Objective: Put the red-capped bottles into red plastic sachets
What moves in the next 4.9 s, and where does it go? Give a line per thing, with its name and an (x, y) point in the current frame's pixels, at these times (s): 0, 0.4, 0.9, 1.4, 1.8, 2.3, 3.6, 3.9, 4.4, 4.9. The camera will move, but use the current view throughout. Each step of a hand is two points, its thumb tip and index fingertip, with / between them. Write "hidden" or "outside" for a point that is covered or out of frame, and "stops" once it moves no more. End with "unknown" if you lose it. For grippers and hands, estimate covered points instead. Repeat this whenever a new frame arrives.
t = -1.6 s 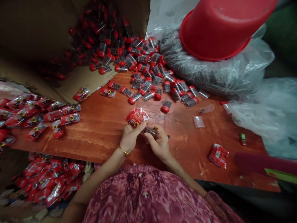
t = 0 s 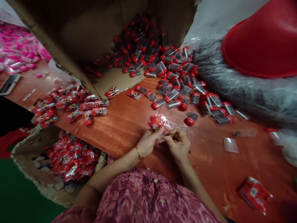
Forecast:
red plastic sachet: (161, 123) (94, 114) (98, 118) stops
red-capped bottle: (163, 126) (95, 114) (100, 118) stops
red plastic sachet: hidden hidden (159, 120) (164, 119) (168, 125) (168, 125) (171, 129) (170, 128) (171, 130) (175, 132)
red-capped bottle: (191, 119) (191, 118) (187, 129) (191, 129) (191, 129) (191, 129) (185, 147) (183, 149) stops
left hand: (164, 125)/(165, 129) (84, 112)/(99, 105) (159, 122)/(159, 118) (165, 122)/(167, 117) (171, 129)/(167, 129) (175, 125)/(169, 126) (173, 127)/(170, 129) (172, 125)/(168, 130) (173, 127)/(169, 131) (177, 133)/(175, 132)
right hand: (164, 135)/(169, 135) (186, 120)/(196, 114) (179, 131)/(184, 123) (172, 124)/(166, 125) (174, 130)/(171, 137) (178, 130)/(170, 132) (183, 148)/(185, 157) (182, 149)/(183, 157) stops

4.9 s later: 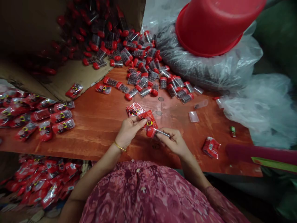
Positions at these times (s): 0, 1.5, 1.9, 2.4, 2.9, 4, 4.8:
red plastic sachet: (148, 120) (145, 113) (144, 117) (77, 108) stops
red-capped bottle: (157, 133) (152, 124) (146, 119) (76, 109) stops
red-capped bottle: (155, 90) (155, 90) (155, 90) (155, 89) (161, 107) (162, 112) (157, 130)
left hand: (150, 120)/(149, 120) (157, 117)/(155, 115) (153, 122)/(153, 123) (98, 101)/(109, 102) (137, 112)/(139, 109) (143, 110)/(141, 113) (146, 109)/(144, 114)
right hand: (156, 135)/(159, 141) (157, 128)/(150, 126) (144, 128)/(153, 128) (149, 97)/(150, 88) (154, 113)/(153, 109) (166, 110)/(159, 107) (158, 133)/(155, 134)

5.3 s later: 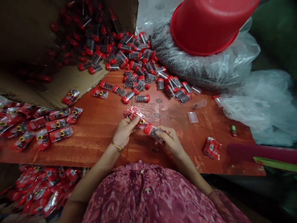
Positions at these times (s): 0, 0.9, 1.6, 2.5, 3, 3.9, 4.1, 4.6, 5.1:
red plastic sachet: (138, 118) (138, 116) (133, 109) (78, 112) (78, 124) stops
red-capped bottle: (154, 132) (150, 127) (140, 119) (98, 123) (77, 126) stops
red-capped bottle: (142, 98) (142, 98) (142, 98) (142, 99) (155, 110) (156, 110) (157, 109) (157, 123) (150, 123)
left hand: (142, 116)/(141, 120) (150, 120)/(148, 121) (141, 115)/(144, 122) (73, 110)/(85, 109) (134, 112)/(133, 110) (137, 114)/(136, 116) (135, 112)/(134, 114) (138, 111)/(137, 115) (143, 116)/(141, 114)
right hand: (154, 132)/(153, 136) (147, 129)/(144, 129) (143, 125)/(143, 126) (137, 103)/(138, 96) (151, 119)/(150, 115) (141, 117)/(139, 125) (151, 111)/(156, 110) (157, 127)/(157, 125) (149, 125)/(149, 125)

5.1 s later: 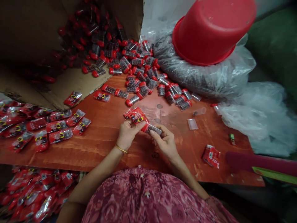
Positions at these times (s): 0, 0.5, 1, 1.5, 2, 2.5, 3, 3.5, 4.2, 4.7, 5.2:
red plastic sachet: (139, 118) (139, 112) (135, 114) (133, 117) (80, 120) stops
red-capped bottle: (152, 129) (146, 123) (143, 121) (135, 119) (78, 120) stops
red-capped bottle: (161, 90) (161, 90) (161, 90) (161, 90) (162, 104) (156, 115) (158, 116) (158, 116) (162, 127) (155, 130) (156, 131)
left hand: (145, 122)/(143, 119) (146, 118)/(147, 118) (141, 116)/(144, 121) (137, 120)/(138, 121) (113, 112)/(118, 114) (135, 118)/(135, 116) (138, 117)/(140, 116) (140, 121)/(140, 123) (141, 116)/(140, 119) (142, 118)/(142, 118) (143, 118)/(144, 120)
right hand: (151, 131)/(150, 130) (146, 124)/(145, 127) (141, 125)/(140, 123) (131, 128)/(137, 130) (166, 108)/(165, 105) (156, 123)/(154, 119) (145, 118)/(142, 119) (143, 121)/(142, 129) (162, 130)/(164, 129) (156, 132)/(157, 132) (155, 133)/(156, 132)

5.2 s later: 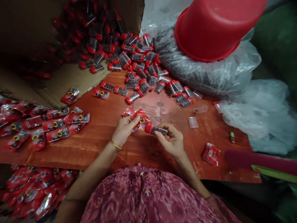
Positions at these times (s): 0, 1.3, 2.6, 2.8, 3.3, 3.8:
red plastic sachet: (141, 120) (135, 112) (74, 103) stops
red-capped bottle: (156, 130) (143, 120) (76, 102) stops
red-capped bottle: (170, 89) (170, 89) (159, 109) stops
left hand: (143, 117)/(144, 119) (146, 116)/(145, 117) (134, 118)/(134, 115) (132, 117)/(134, 115) (138, 119)/(140, 118) (139, 112)/(137, 114)
right hand: (155, 132)/(157, 130) (149, 125)/(146, 121) (158, 117)/(158, 113) (150, 118)/(149, 115) (145, 116)/(146, 126) (153, 113)/(148, 118)

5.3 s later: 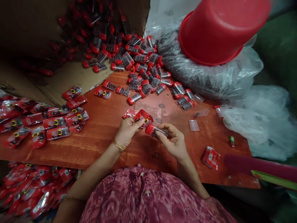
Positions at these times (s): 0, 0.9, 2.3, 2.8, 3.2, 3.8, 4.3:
red plastic sachet: (143, 118) (142, 123) (144, 117) (142, 114) (137, 117) hidden hidden
red-capped bottle: (156, 132) (156, 135) (153, 128) (148, 123) (140, 119) hidden hidden
red-capped bottle: (176, 92) (176, 92) (176, 92) (176, 92) (176, 92) (167, 94) (159, 112)
left hand: (148, 119)/(147, 119) (146, 121)/(146, 125) (150, 121)/(152, 130) (150, 119)/(150, 122) (150, 122)/(149, 123) (114, 111)/(118, 111) (134, 118)/(135, 117)
right hand: (156, 132)/(158, 129) (157, 133)/(157, 132) (158, 126)/(156, 125) (154, 125)/(152, 121) (144, 124)/(148, 129) (169, 100)/(168, 91) (156, 118)/(155, 113)

